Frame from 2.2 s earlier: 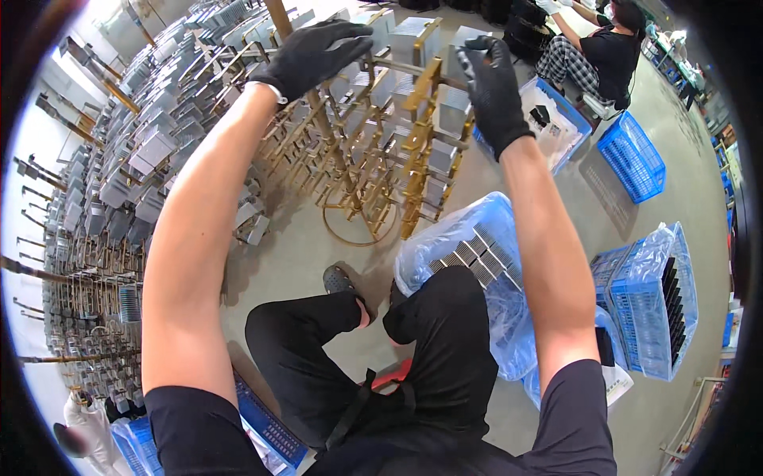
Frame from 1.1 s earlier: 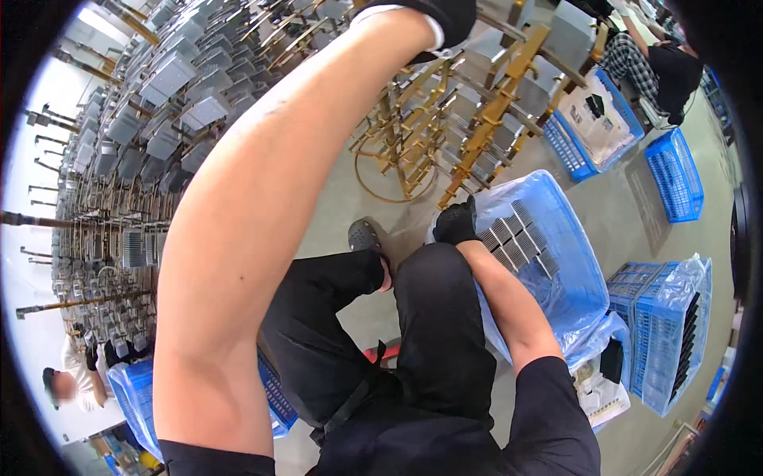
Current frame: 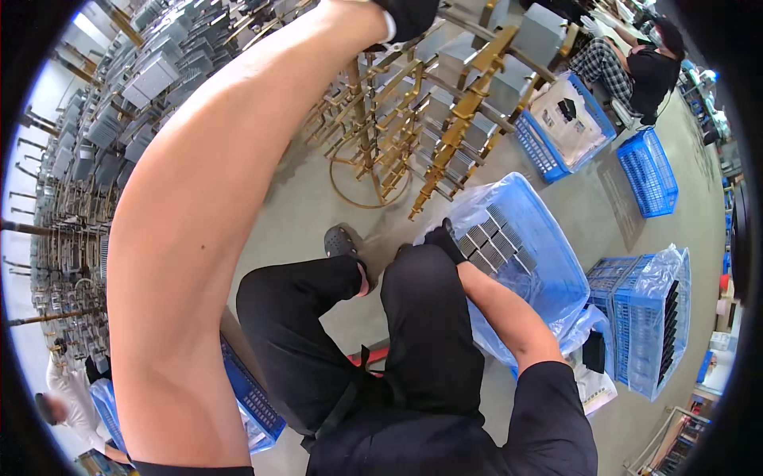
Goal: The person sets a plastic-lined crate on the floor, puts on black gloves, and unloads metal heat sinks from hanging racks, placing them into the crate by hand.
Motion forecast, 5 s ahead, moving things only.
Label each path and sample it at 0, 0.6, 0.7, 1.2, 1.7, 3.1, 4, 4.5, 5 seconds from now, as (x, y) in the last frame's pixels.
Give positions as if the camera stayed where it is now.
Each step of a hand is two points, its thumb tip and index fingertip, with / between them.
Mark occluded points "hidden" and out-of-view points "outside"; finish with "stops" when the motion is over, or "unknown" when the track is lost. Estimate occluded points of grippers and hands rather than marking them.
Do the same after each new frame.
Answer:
brass hanging rack with heat sinks: (399, 107) (404, 91) (403, 91) (368, 114) (320, 129) (270, 122) (288, 124) (293, 134) (293, 134)
plastic-lined blue crate: (513, 256) (528, 257) (523, 258) (523, 258) (523, 258) (523, 258) (523, 258) (523, 258) (505, 268)
finned metal heat sink: (539, 36) (539, 36) (539, 36) (539, 36) (539, 36) (165, 196) (138, 193) (186, 251) (203, 262)
left hand: outside (381, 2)/outside outside (314, 25)/(361, 13) (234, 53)/(271, 46) (198, 226)/(153, 178) (155, 238)/(136, 180) (137, 242)/(119, 192) (127, 231)/(120, 182)
right hand: (419, 246)/(429, 247) (463, 223)/(476, 200) (506, 190)/(529, 171) (466, 178)/(488, 137) (372, 294)/(393, 232) (461, 26)/(457, 11) (471, 5)/outside (502, 249)/(513, 212) (471, 300)/(468, 283)

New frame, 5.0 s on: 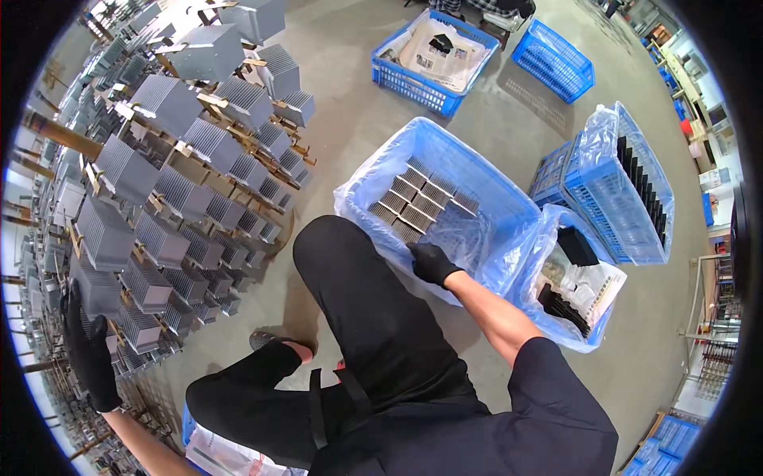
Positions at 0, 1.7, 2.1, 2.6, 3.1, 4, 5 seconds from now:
plastic-lined blue crate: (439, 214) (345, 257) stops
finned metal heat sink: (98, 289) (117, 266) (105, 269) (162, 298) (400, 172) (433, 225) hidden
finned metal heat sink: (105, 232) (105, 232) (105, 232) (105, 232) (105, 232) (105, 232) (85, 279)
left hand: (93, 320)/(74, 283) (100, 285)/(102, 304) (112, 315)/(85, 295) (147, 368)/(119, 361) (261, 356)/(210, 334) (261, 344)/(240, 324) (86, 272)/(69, 264)
right hand: (417, 259)/(407, 246) (269, 265)/(259, 261) (264, 270)/(255, 266) (244, 328)/(224, 298) (338, 227)/(362, 161) (428, 224)/(432, 215) (250, 314)/(239, 299)

